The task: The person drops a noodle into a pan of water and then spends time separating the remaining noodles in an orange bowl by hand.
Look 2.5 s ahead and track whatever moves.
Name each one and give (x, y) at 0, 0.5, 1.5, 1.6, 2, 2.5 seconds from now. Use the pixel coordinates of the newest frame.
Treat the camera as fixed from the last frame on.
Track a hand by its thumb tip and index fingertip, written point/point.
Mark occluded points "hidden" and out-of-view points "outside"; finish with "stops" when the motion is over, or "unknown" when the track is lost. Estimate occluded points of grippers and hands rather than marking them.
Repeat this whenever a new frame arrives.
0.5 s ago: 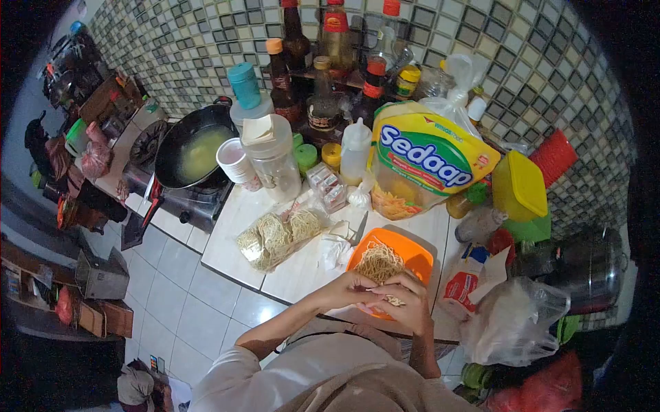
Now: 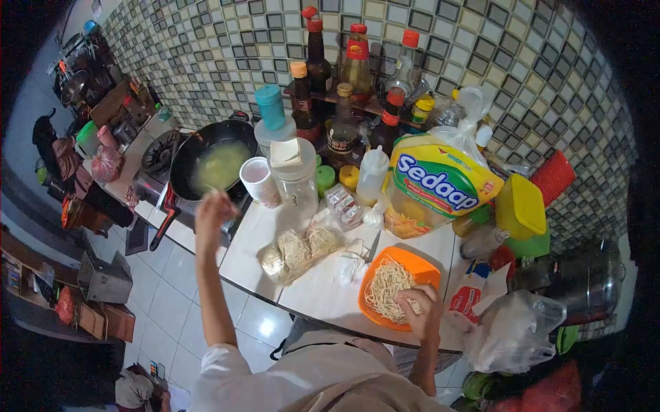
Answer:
single noodle strand: (211, 190) (211, 158) hidden hidden hidden hidden
single noodle strand: hidden hidden hidden hidden (424, 260) (404, 270)
left hand: (216, 193)/(225, 199) (208, 160)/(208, 155) (358, 278)/(361, 284) (370, 280)/(373, 286) (388, 270)/(393, 262) (388, 268)/(393, 271)
right hand: (398, 302)/(404, 294) (369, 294)/(375, 287) (398, 288)/(409, 273) (401, 284)/(408, 274) (429, 266)/(431, 263) (412, 281)/(417, 277)

